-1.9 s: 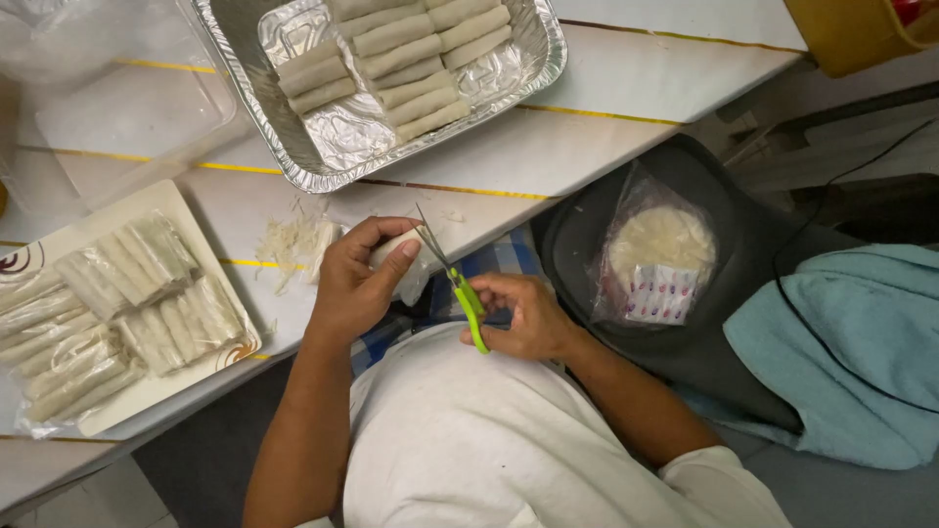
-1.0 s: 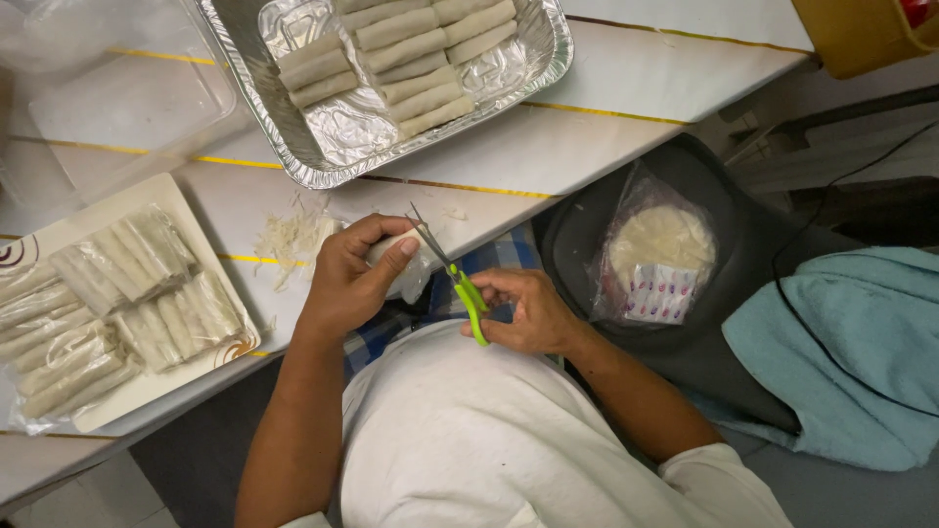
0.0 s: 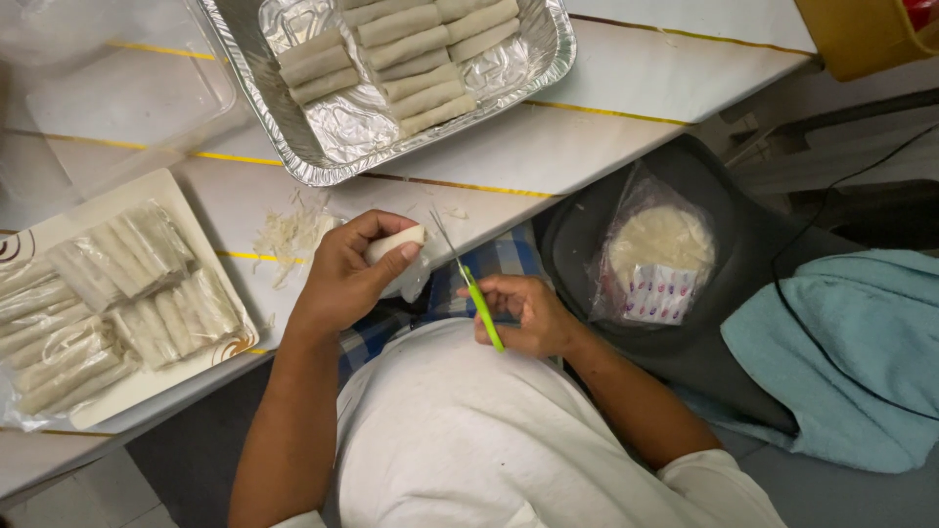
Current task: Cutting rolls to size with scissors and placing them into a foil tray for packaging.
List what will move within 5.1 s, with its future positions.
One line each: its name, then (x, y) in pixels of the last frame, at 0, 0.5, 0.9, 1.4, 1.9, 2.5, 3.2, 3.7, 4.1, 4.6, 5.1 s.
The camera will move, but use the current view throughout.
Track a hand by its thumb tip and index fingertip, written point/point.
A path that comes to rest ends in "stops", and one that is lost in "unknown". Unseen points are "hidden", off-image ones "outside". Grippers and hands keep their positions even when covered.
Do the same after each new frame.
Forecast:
green-handled scissors: (468, 277) (457, 279) (458, 279) (461, 281) (464, 279) (460, 279) (457, 277) (463, 274) (533, 207) (600, 117) (580, 92)
right hand: (471, 337)/(464, 297) (460, 342)/(457, 308) (460, 337)/(458, 307) (465, 332)/(462, 308) (468, 335)/(461, 303) (468, 335)/(456, 301) (460, 335)/(452, 302) (468, 325)/(465, 299) (521, 260)/(542, 222) (588, 159)/(626, 150) (560, 154)/(557, 145)

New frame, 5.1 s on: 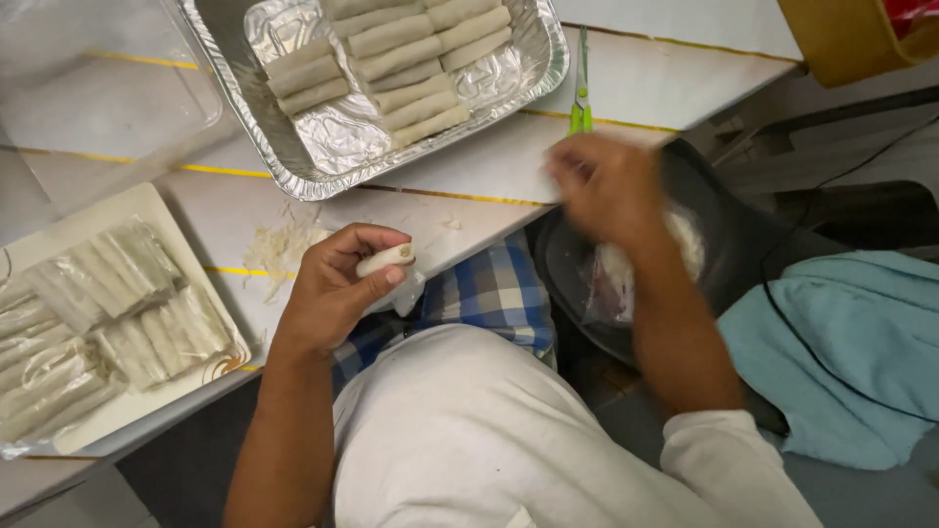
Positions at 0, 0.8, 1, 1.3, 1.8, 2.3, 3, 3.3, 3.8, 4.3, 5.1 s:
left hand: (407, 272)/(403, 239) (422, 273)/(415, 243) (421, 270)/(417, 242) (415, 260)/(417, 246) (414, 261)/(414, 241) (421, 264)/(421, 244) (414, 260)/(412, 236) stops
right hand: (555, 165)/(551, 156) (421, 257)/(418, 250) (428, 250)/(423, 250) (424, 255)/(422, 253) (423, 265)/(424, 245) (421, 259)/(423, 252) (424, 278)/(413, 243) (428, 272)/(420, 245) (427, 267)/(421, 238) (430, 279)/(432, 223) (538, 176)/(551, 166)

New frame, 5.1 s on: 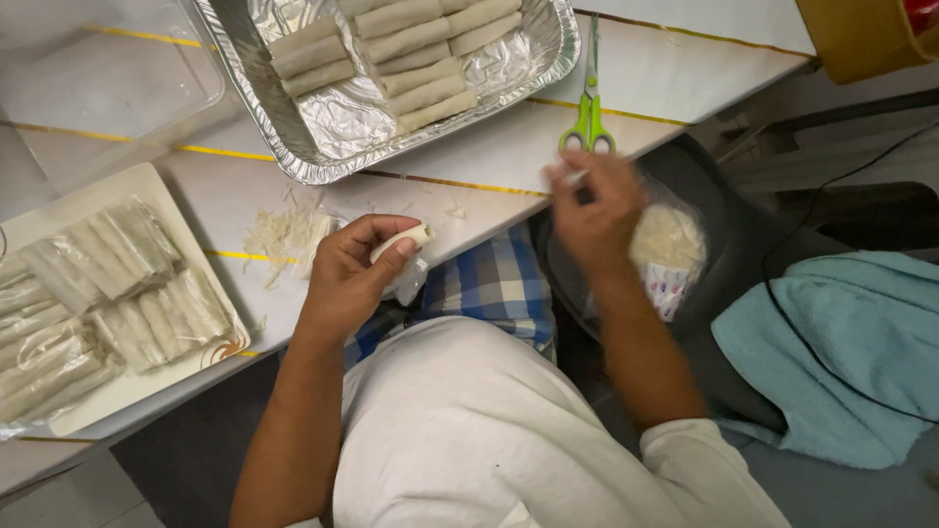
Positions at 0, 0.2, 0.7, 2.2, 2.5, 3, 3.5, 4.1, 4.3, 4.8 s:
green-handled scissors: (590, 97) (586, 97) (588, 96) (576, 251) (486, 283) (454, 276) stops
left hand: (414, 243)/(416, 230) (414, 243)/(412, 226) (410, 239)/(403, 218) (411, 241)/(410, 220) (412, 240)/(408, 220) (411, 233)/(403, 214) (413, 233)/(406, 214) stops
right hand: (546, 166)/(559, 156) (582, 145)/(602, 131) (585, 145)/(603, 139) (554, 295)/(563, 264) (490, 344)/(480, 305) (465, 338)/(452, 305) (466, 337)/(451, 306) (464, 332)/(450, 307) (466, 335)/(452, 310) (471, 333)/(456, 310)

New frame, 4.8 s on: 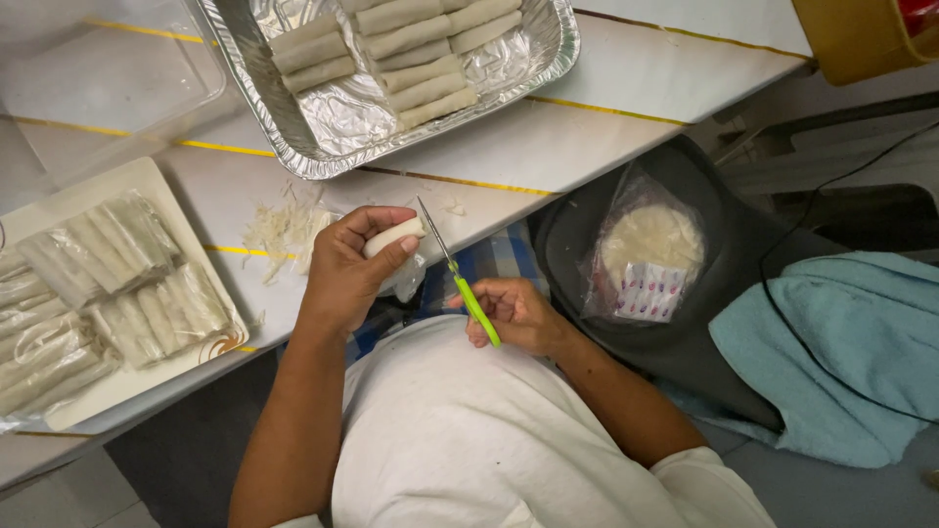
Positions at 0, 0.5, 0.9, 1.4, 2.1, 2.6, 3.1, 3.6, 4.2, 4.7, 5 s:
green-handled scissors: (456, 273) (453, 274) (453, 274) (458, 268) (460, 270) (458, 271) (461, 272) (458, 273) (455, 272) (468, 265) (553, 208)
left hand: (421, 239)/(409, 217) (421, 237)/(409, 215) (419, 237)/(410, 217) (408, 228)/(411, 220) (394, 216)/(412, 225) (423, 246)/(409, 215) (419, 234)/(416, 219) (426, 232)/(422, 218) (424, 230)/(420, 216) (412, 229)/(413, 215) (408, 235)/(405, 216)
right hand: (472, 330)/(457, 307) (468, 333)/(452, 307) (467, 333)/(450, 309) (470, 326)/(456, 303) (472, 329)/(457, 306) (471, 329)/(456, 305) (474, 332)/(457, 306) (468, 334)/(454, 307) (469, 332)/(453, 307) (478, 323)/(466, 295) (534, 260)/(553, 213)

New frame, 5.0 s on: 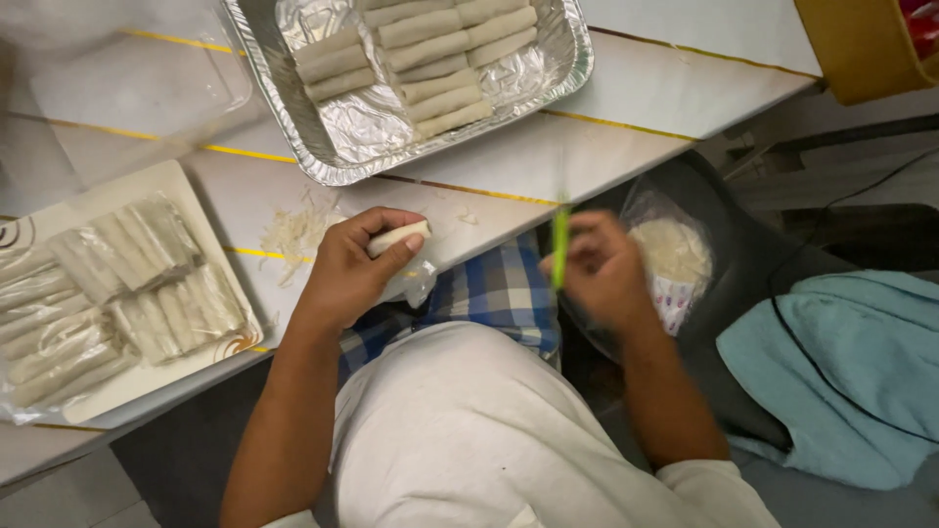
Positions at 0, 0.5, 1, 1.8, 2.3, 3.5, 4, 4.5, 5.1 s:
green-handled scissors: (562, 217) (649, 111) (618, 89) stops
white spring roll: (399, 238) (319, 147) (326, 46) (335, 28) (340, 31) (333, 33) (339, 39) stops
left hand: (420, 239)/(417, 221) (341, 142)/(336, 129) (324, 57)/(312, 50) (319, 34)/(318, 24) (318, 37)/(323, 36) (296, 21)/(311, 41) (311, 40)/(320, 42) (319, 47)/(324, 44) (316, 39)/(327, 40)
right hand: (543, 268)/(562, 222) (639, 153)/(670, 143) (615, 133)/(650, 115) (607, 138)/(643, 116) (606, 138)/(643, 114) (605, 136)/(641, 116) (606, 132)/(641, 113) (601, 133)/(639, 115) (603, 138)/(634, 126)

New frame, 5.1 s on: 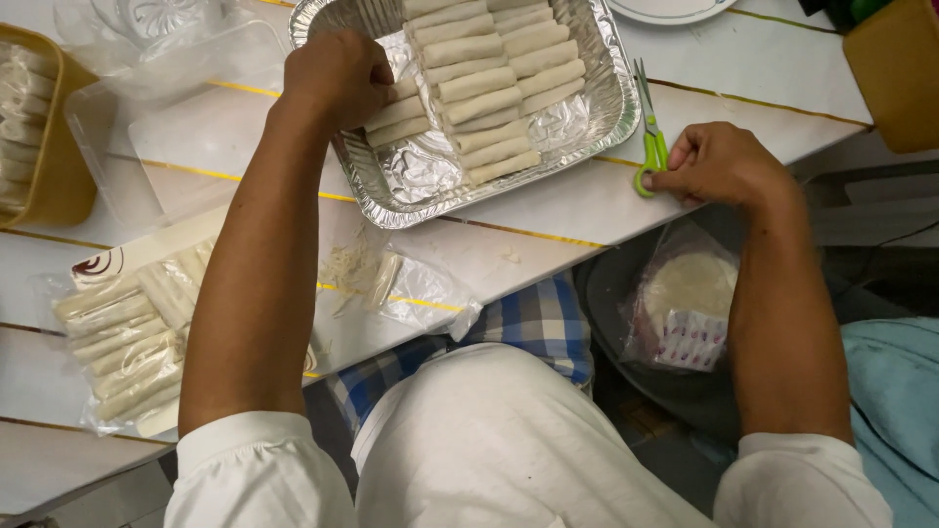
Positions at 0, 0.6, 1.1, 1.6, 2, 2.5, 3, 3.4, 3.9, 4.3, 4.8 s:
white spring roll: (402, 88) (388, 69) (446, 180) (481, 260) (516, 323) (501, 333) (484, 350) (498, 351) (469, 337) (449, 318) (461, 316)
left hand: (375, 90)/(384, 90) (379, 76)/(373, 71) (439, 182)/(435, 172) (476, 268)/(470, 255) (482, 341)/(454, 333) (447, 342)/(450, 340) (448, 358)/(452, 356) (453, 362)/(457, 361) (457, 365)/(461, 364) (456, 363)/(456, 361) (467, 367)/(464, 368)
right hand: (644, 185)/(676, 175) (660, 166)/(684, 165) (495, 272)/(506, 228) (489, 291)/(503, 260) (523, 348)/(530, 321) (511, 355)/(514, 329) (494, 369)/(498, 343) (511, 373)/(512, 346) (477, 353)/(481, 331) (465, 332)/(474, 319) (472, 331)/(483, 318)

